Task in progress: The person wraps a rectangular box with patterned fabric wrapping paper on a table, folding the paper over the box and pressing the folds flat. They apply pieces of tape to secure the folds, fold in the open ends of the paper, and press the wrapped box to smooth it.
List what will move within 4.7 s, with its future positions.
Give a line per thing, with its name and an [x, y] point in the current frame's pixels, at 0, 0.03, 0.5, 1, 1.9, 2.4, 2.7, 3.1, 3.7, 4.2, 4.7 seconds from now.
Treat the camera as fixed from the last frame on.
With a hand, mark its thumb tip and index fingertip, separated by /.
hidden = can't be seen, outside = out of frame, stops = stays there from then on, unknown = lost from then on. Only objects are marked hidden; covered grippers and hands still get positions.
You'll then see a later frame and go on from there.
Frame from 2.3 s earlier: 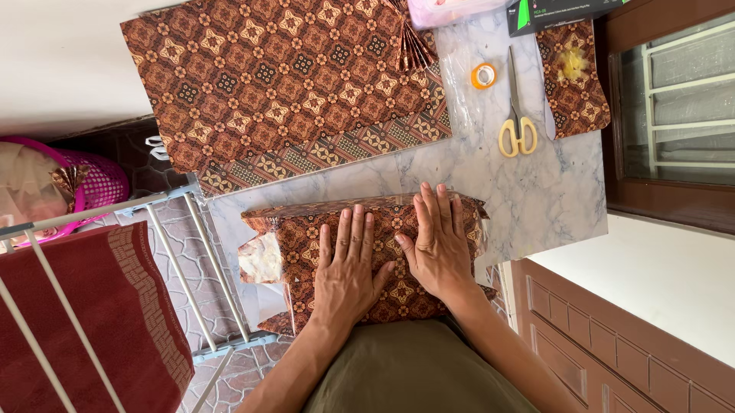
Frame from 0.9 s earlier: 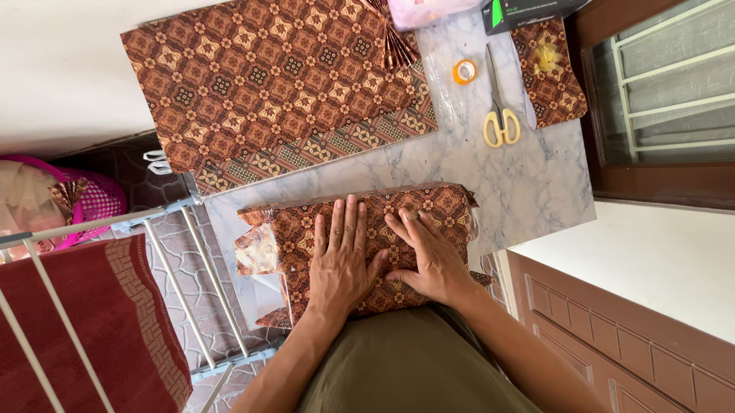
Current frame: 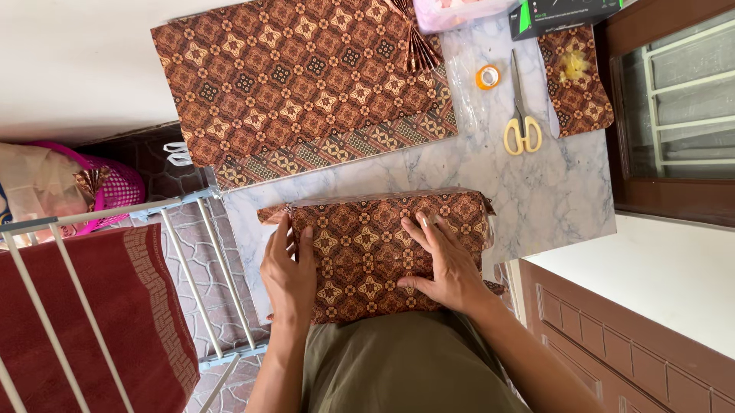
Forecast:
left hand: [308, 228]/[284, 214] [308, 230]/[285, 215] [308, 225]/[287, 212] [279, 231]/[284, 223] [284, 229]/[292, 233] [293, 222]/[281, 199] [288, 223]/[284, 218] [284, 222]/[290, 229] [297, 229]/[295, 224] [293, 233]/[295, 220] [294, 235]/[291, 231]
right hand: [397, 284]/[425, 216] [397, 284]/[424, 215] [397, 283]/[425, 214] [399, 276]/[425, 218] [401, 272]/[422, 215] stops

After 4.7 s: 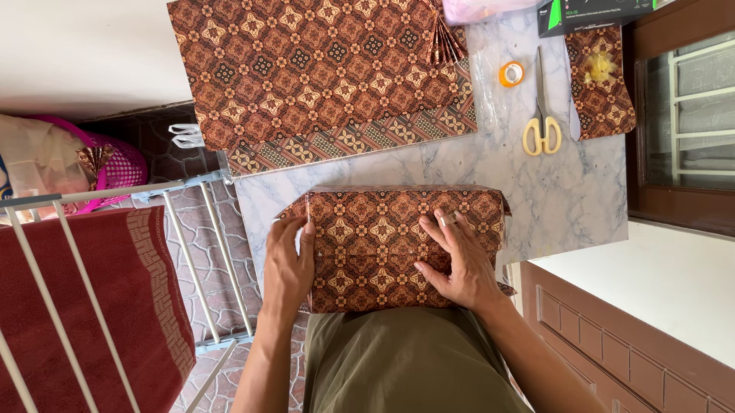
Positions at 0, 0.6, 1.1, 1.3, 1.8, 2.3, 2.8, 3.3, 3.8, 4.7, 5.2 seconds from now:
box wrapped in brown batik paper: [403, 249] [398, 253] [399, 253] [399, 253] [402, 258] [417, 256] [433, 255] [432, 255] [432, 255] [423, 254] [441, 262]
left hand: [309, 225]/[304, 221] [421, 264]/[421, 225] [430, 268]/[421, 223] [427, 267]/[419, 223] [428, 269]/[423, 227] [475, 264]/[470, 231] [484, 259]/[486, 235] [482, 260]/[484, 235] [484, 262]/[485, 236] [471, 264]/[483, 237] [488, 265]/[487, 249]
right hand: [415, 263]/[442, 210] [437, 249]/[448, 217] [468, 233]/[497, 205] [508, 239]/[565, 216] [464, 271]/[531, 228] [473, 268]/[533, 227] [504, 265]/[519, 231] [510, 263]/[549, 228] [500, 269]/[539, 227] [494, 264]/[526, 224] [535, 264]/[526, 255]

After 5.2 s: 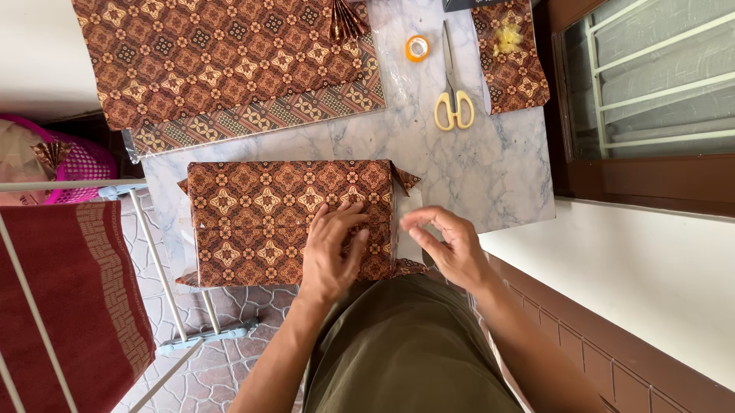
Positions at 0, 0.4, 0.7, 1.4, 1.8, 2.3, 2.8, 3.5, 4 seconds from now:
left hand: [362, 231]/[361, 216] [381, 262]/[396, 246] [387, 271]/[382, 270] [409, 302]/[400, 287] [408, 304]/[397, 292] [380, 292]/[367, 261] [377, 245]/[357, 198] [373, 240]/[365, 207] [373, 242]/[364, 208]
right hand: [412, 231]/[406, 223] [411, 288]/[410, 277] [409, 292]/[405, 271] [448, 243]/[443, 223] [420, 288]/[413, 273] [438, 280]/[437, 276] [394, 257]/[418, 201] [388, 225]/[420, 182] [382, 203]/[416, 163]

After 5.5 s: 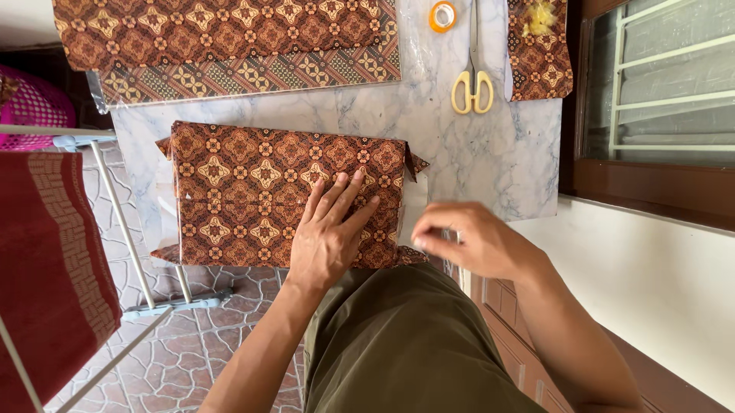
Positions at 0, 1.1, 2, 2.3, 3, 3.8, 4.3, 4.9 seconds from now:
left hand: [359, 224]/[377, 197] [375, 225]/[375, 198] [379, 228]/[373, 199] [378, 228]/[373, 199] [379, 227]/[373, 198] [379, 226]/[366, 186] [378, 226]/[370, 192] [341, 215]/[355, 193]
right hand: [416, 243]/[418, 241] [387, 205]/[395, 200] [387, 203]/[392, 198] [387, 209]/[393, 200] [385, 200]/[392, 191] [385, 190]/[387, 131] [384, 198]/[383, 127] [383, 216]/[413, 145]

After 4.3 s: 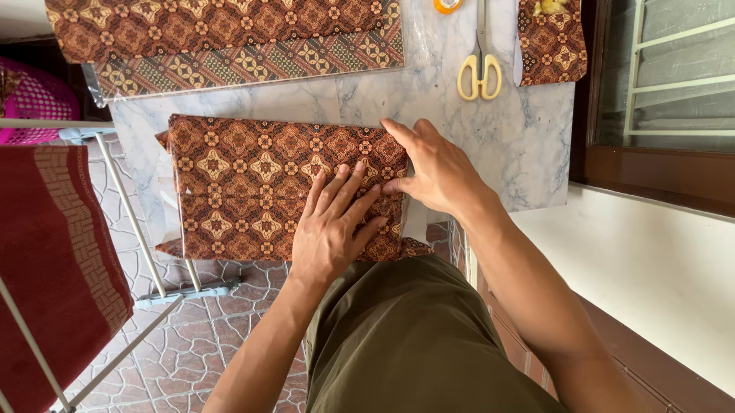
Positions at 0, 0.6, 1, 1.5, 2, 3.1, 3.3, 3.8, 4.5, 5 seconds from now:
piece of clear tape: hidden hidden hidden hidden hidden [480, 226] [486, 234] [510, 306] [496, 351] [281, 299]
left hand: [383, 221]/[374, 186] [345, 210]/[359, 188] [346, 209]/[355, 188] [331, 203]/[333, 181] [366, 312]/[375, 299] [448, 314]/[452, 302] [464, 303]/[467, 291] [495, 301]/[495, 292] [470, 361]/[456, 358] [266, 289]/[256, 283]
right hand: [389, 192]/[387, 120] [387, 211]/[418, 138] [397, 198]/[436, 148] [461, 186]/[468, 161] [507, 253]/[499, 247] [483, 228]/[479, 231] [489, 233]/[485, 236] [522, 318]/[519, 318] [524, 280]/[503, 266] [326, 287]/[300, 285]

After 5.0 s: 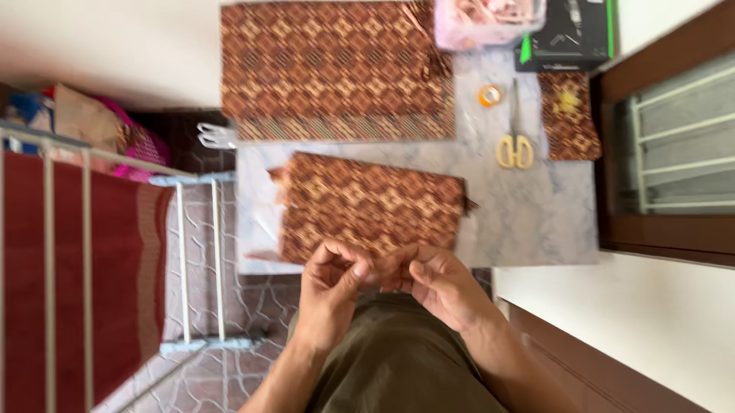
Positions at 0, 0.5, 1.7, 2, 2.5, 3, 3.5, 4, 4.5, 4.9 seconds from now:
piece of clear tape: [374, 273] [263, 235] [274, 179] [279, 180] [281, 180] hidden hidden hidden hidden hidden
left hand: [363, 263]/[355, 259] [257, 238]/[254, 230] [278, 184]/[267, 174] [284, 184]/[270, 174] [284, 185]/[272, 175] [264, 175]/[239, 149] [268, 201]/[271, 179] [279, 217]/[261, 175] [277, 215]/[259, 196] [279, 218]/[265, 203]
right hand: [416, 263]/[389, 265] [335, 237]/[333, 236] [288, 190]/[293, 161] [284, 192]/[286, 154] [270, 211]/[283, 157] [271, 211]/[281, 154] [278, 209]/[283, 158] [286, 203]/[290, 156] [299, 229]/[307, 228] [288, 199]/[295, 198]

